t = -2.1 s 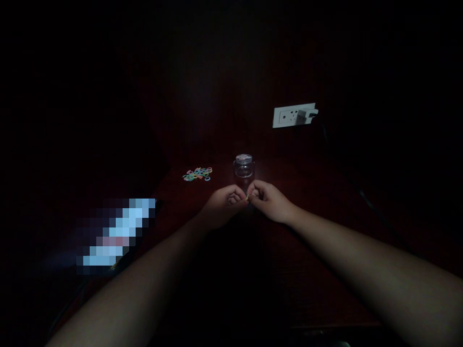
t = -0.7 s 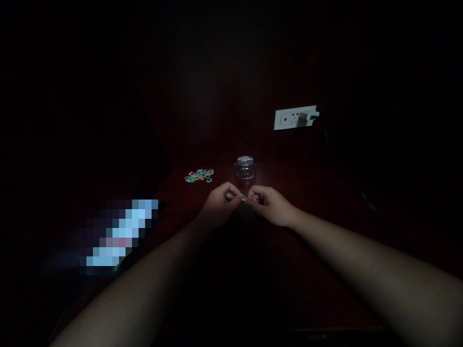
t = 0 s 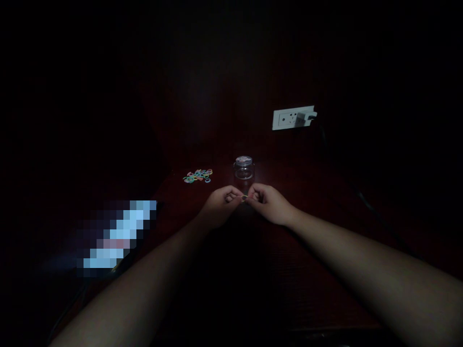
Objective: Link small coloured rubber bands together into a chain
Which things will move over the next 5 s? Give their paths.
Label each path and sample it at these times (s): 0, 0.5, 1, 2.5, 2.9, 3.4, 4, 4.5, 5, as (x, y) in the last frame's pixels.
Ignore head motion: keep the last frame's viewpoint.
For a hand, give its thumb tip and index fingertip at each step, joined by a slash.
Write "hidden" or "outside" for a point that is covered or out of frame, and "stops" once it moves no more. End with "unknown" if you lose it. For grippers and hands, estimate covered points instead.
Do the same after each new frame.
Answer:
yellow rubber band: (245, 198) (245, 197) (245, 196) (243, 197) (238, 191) (222, 196) (223, 201) stops
left hand: (243, 198)/(244, 199) (245, 199)/(242, 200) (244, 198)/(243, 198) (243, 195)/(240, 199) (238, 190)/(236, 195) (224, 195)/(223, 198) (222, 199)/(224, 199) (205, 189)/(206, 187) (205, 186)/(202, 182)
right hand: (246, 201)/(250, 202) (247, 202)/(249, 201) (246, 201)/(249, 202) (244, 204)/(247, 204) (245, 202)/(248, 204) (246, 200)/(249, 202) (264, 178)/(261, 179) (260, 180)/(257, 181) (256, 183)/(252, 184)

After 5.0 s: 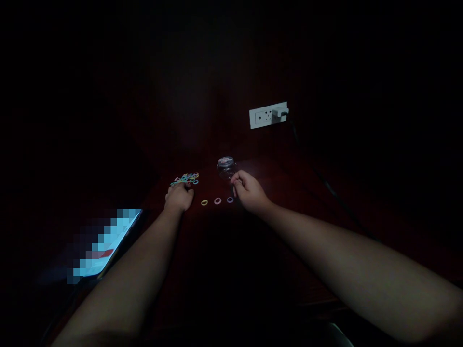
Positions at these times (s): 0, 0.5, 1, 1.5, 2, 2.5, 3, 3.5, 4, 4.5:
red-orange rubber band: hidden hidden hidden hidden (178, 182) (177, 181) (218, 188) (227, 197) stops
left hand: (192, 190)/(190, 186) (186, 189)/(189, 184) (179, 186)/(182, 184) (179, 185)/(178, 184) (178, 185)/(176, 187) (177, 183)/(175, 184) (216, 187)/(210, 187) (226, 198)/(220, 197) (224, 201)/(222, 199) (226, 200)/(230, 199)
right hand: (235, 183)/(232, 184) (246, 171)/(243, 174) (249, 172)/(246, 174) (243, 176)/(241, 179) (241, 178)/(239, 182) (240, 180)/(238, 183) (231, 190)/(229, 185) (226, 199)/(229, 199) (226, 201)/(230, 200) (226, 197)/(229, 196)

